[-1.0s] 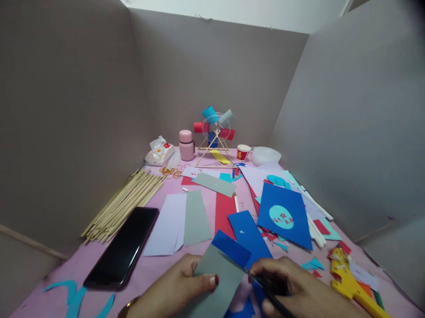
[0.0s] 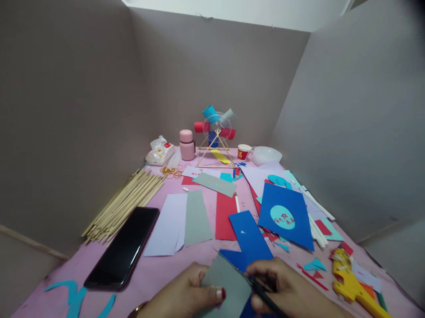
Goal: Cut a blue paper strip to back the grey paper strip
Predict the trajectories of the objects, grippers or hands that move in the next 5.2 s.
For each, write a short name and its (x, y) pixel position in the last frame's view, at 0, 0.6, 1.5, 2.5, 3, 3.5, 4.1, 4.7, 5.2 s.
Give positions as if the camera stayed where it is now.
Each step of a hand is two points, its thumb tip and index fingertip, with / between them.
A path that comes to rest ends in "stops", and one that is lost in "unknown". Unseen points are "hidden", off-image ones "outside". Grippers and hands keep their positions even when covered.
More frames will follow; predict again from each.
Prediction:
grey paper strip: (224, 292) (185, 253) (177, 229) (231, 252) (244, 251) (184, 250) (203, 244) (205, 248) (201, 249)
blue paper strip: (218, 256) (203, 257) (196, 231) hidden hidden (225, 287) stops
long blue paper strip: (254, 247) (254, 247) (254, 247) (268, 243) (240, 222) (181, 235) (198, 217) (216, 239) (212, 237)
black-handled scissors: (258, 288) (271, 263) (275, 253) (299, 241) (272, 252) (258, 254) (238, 265) (239, 264) (235, 264)
left hand: (227, 292)/(226, 306) (195, 221)/(193, 219) (181, 204)/(177, 197) (225, 214)/(228, 214) (238, 223)/(225, 209) (190, 257)/(187, 241) (212, 247)/(214, 239) (207, 242)/(209, 235) (197, 237)/(201, 229)
right hand: (247, 307)/(250, 298) (257, 260)/(255, 248) (276, 266)/(270, 252) (279, 247)/(280, 234) (258, 260)/(260, 244) (241, 258)/(245, 246) (222, 280)/(226, 256) (224, 275)/(228, 253) (222, 274)/(226, 254)

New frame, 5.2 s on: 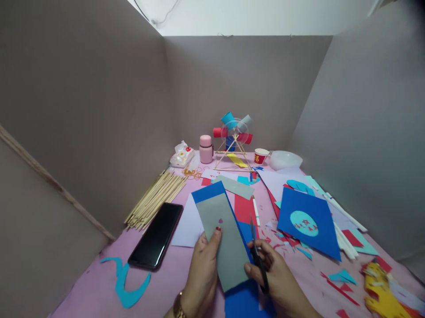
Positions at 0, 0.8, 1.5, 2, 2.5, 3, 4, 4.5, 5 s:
grey paper strip: (224, 239) (215, 249) (211, 229) (214, 235) (213, 251) (213, 241) (213, 241) stops
long blue paper strip: (235, 230) (216, 227) (209, 196) (215, 208) (214, 203) (215, 200) (214, 216) (211, 218) (210, 212)
black-handled scissors: (256, 256) (238, 256) (261, 239) stops
left hand: (222, 227)/(224, 222) (214, 246)/(215, 242) (212, 228)/(213, 222) (209, 236)/(214, 231) (204, 218)/(206, 224) (203, 219)/(205, 222) (208, 259)/(214, 245) (206, 260)/(215, 250) (208, 260)/(215, 249)
right hand: (244, 264)/(247, 248) (230, 256)/(225, 238) (239, 245)/(234, 233) (226, 247)/(221, 257) (220, 258)/(222, 270) (224, 250)/(225, 263) (226, 249)/(222, 260) (225, 249)/(222, 260) (223, 248)/(227, 264)

